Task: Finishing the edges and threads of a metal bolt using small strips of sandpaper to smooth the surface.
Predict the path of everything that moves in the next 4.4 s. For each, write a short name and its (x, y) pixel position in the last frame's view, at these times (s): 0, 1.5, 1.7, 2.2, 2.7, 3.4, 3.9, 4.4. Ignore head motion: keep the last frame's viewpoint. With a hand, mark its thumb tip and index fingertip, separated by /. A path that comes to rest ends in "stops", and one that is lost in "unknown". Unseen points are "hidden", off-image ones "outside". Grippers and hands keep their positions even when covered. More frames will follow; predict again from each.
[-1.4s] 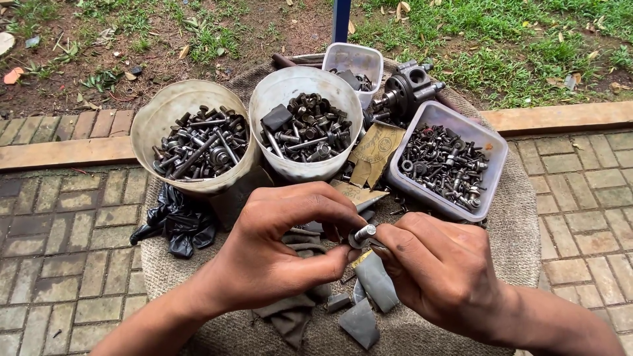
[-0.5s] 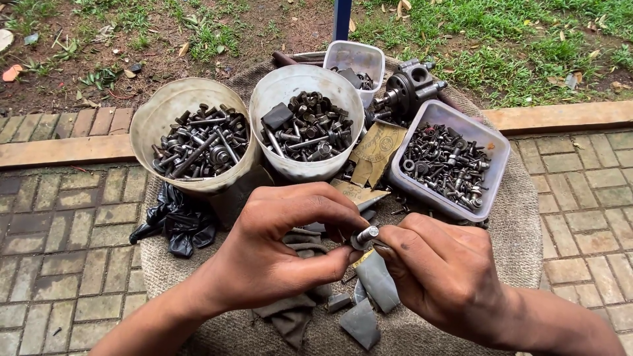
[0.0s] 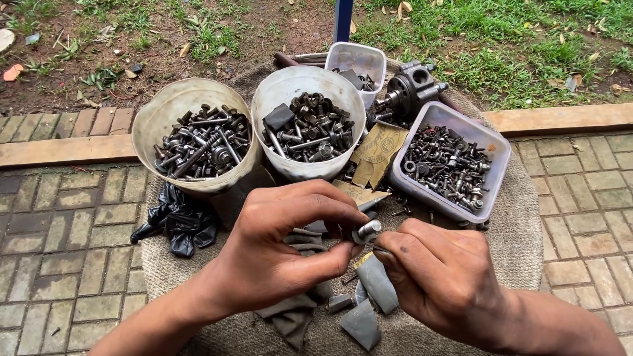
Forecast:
long metal bolt: (367, 230) (366, 223) (352, 204) (358, 211) (361, 214) (366, 219) (368, 215) (363, 222)
olive-brown rag: (293, 304) (293, 304) (293, 304) (291, 298) (357, 192) (362, 258) (363, 261) (361, 264)
small gray sandpaper strip: (380, 249) hidden hidden (413, 238) (413, 238) hidden hidden hidden
left hand: (356, 239)/(364, 221) (352, 234)/(370, 213) (349, 216)/(352, 193) (352, 216)/(353, 195) (349, 215)/(347, 201) (358, 231)/(359, 222) (351, 222)/(353, 215) (345, 233)/(355, 224)
right hand: (384, 256)/(379, 243) (369, 237)/(374, 210) (365, 219)/(356, 211) (328, 250)/(333, 247) (416, 216)/(394, 209) (392, 193)/(399, 180) (402, 215)/(375, 209) (394, 226)/(381, 217)

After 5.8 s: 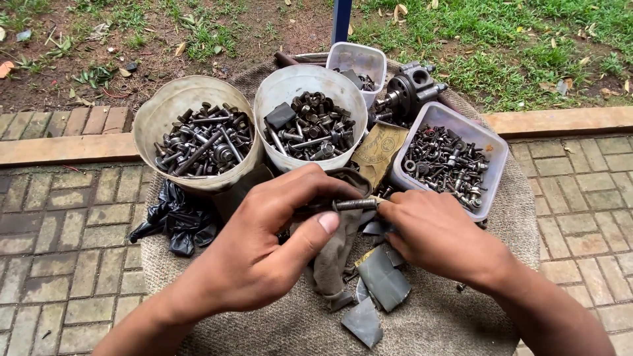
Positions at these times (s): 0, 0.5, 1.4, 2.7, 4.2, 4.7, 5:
long metal bolt: (341, 206) (360, 211) (365, 221) (364, 227) (367, 227) (363, 226) (369, 228)
small gray sandpaper strip: (380, 201) (423, 200) (405, 240) (410, 221) (405, 249) (399, 247) (397, 248)
left hand: (334, 217)/(358, 201) (354, 223)/(357, 217) (360, 228)/(364, 230) (362, 238)/(361, 235) (362, 237)/(363, 233) (360, 238)/(359, 234) (362, 243)/(362, 234)
right hand: (389, 230)/(397, 225) (408, 202)/(423, 210) (384, 255)/(393, 230) (385, 233)/(398, 215) (384, 261)/(395, 242) (378, 260)/(389, 238) (374, 262)/(387, 243)

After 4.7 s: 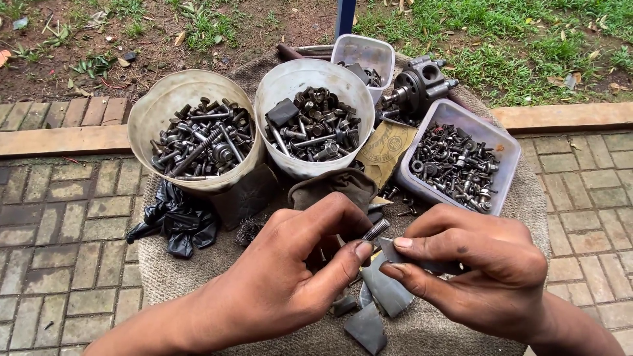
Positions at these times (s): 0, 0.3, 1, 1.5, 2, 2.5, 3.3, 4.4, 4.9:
long metal bolt: (372, 234) (378, 237) (377, 230) (364, 225) (372, 243) (375, 244) (377, 245) (382, 256) (381, 257)
small gray sandpaper strip: (410, 257) (408, 258) (412, 252) (422, 247) (386, 208) (384, 208) (391, 247) (403, 262) (404, 266)
left hand: (369, 248)/(368, 243) (371, 253)/(371, 242) (371, 245)/(367, 241) (362, 243)/(358, 236) (375, 252)/(370, 248) (380, 256)/(372, 252) (382, 261)/(376, 251) (391, 283)/(384, 264) (392, 280)/(381, 265)
right hand: (386, 269)/(400, 247) (382, 272)/(397, 252) (385, 264)/(401, 247) (406, 250)/(406, 233) (402, 234)/(400, 211) (395, 238)/(396, 209) (402, 254)/(398, 220) (401, 262)/(402, 245) (411, 278)/(395, 237)

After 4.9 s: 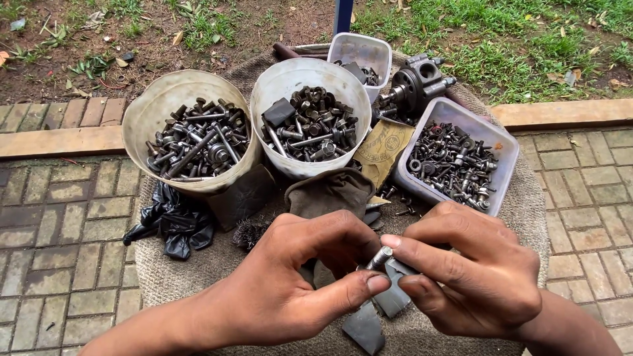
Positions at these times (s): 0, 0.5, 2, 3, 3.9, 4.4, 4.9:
left hand: (388, 283)/(377, 267) (386, 279)/(385, 262) (381, 270)/(392, 256) (387, 276)/(392, 258) (385, 273)/(386, 250) (385, 280)/(370, 247) (382, 284)/(371, 250)
right hand: (408, 280)/(392, 238) (405, 285)/(391, 243) (401, 271)/(395, 232) (396, 276)/(407, 246) (400, 269)/(407, 246) (396, 265)/(408, 247) (392, 274)/(402, 253)

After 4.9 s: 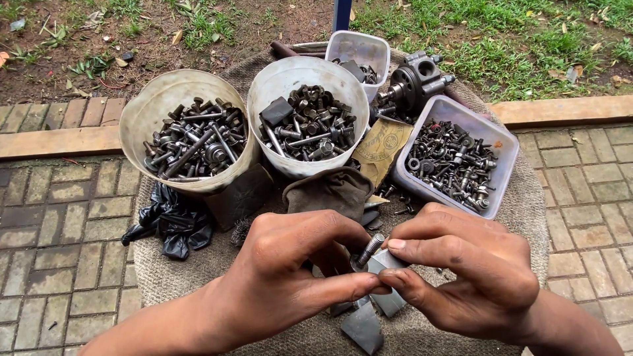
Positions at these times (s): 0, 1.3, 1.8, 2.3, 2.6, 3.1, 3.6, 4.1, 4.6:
long metal bolt: (367, 253) (370, 253) (370, 254) (372, 251) (371, 245) (364, 252) (371, 249) (375, 248) (357, 220)
small gray sandpaper strip: (391, 260) (393, 261) (395, 261) (389, 262) (388, 258) (386, 239) (392, 258) (387, 260) (404, 230)
left hand: (377, 282)/(365, 248) (377, 283)/(369, 248) (381, 284)/(372, 252) (379, 280)/(375, 253) (378, 273)/(372, 245) (379, 277)/(367, 247) (378, 273)/(376, 247) (378, 273)/(378, 246) (363, 247)/(360, 211)
right hand: (387, 272)/(397, 251) (391, 273)/(401, 252) (393, 273)/(403, 252) (388, 273)/(398, 255) (385, 271)/(395, 250) (383, 250)/(405, 239) (389, 271)/(403, 249) (385, 272)/(397, 254) (393, 241)/(408, 226)

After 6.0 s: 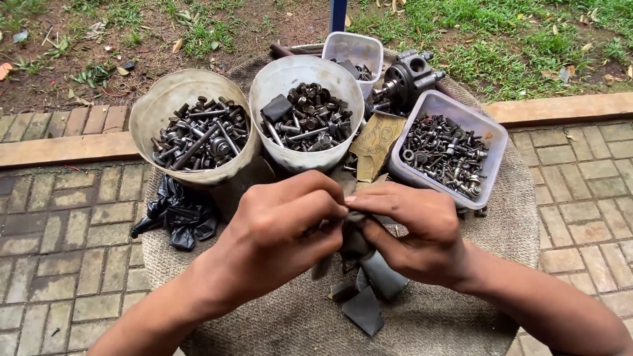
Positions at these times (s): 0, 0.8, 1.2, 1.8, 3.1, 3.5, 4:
long metal bolt: hidden (285, 167) (315, 222) (334, 280) (347, 274) (351, 241) (353, 258)
olive-brown rag: (346, 237) (254, 228) stops
small gray sandpaper strip: (394, 228) hidden hidden (405, 293) (370, 243) (379, 230) (369, 272)
gray sandpaper piece with tan backing: hidden (379, 220) (388, 210) (367, 194) stops
left hand: (341, 218)/(334, 217) (283, 170)/(289, 157) (343, 230)/(327, 211) (359, 303)/(337, 247) (356, 292)/(351, 247) (370, 271)/(353, 203) (358, 297)/(363, 223)
right hand: (360, 218)/(348, 204) (365, 238)/(338, 209) (417, 221)/(420, 226) (418, 275)/(418, 275) (347, 261)/(361, 272) (354, 247)/(369, 261) (377, 263)/(383, 287)

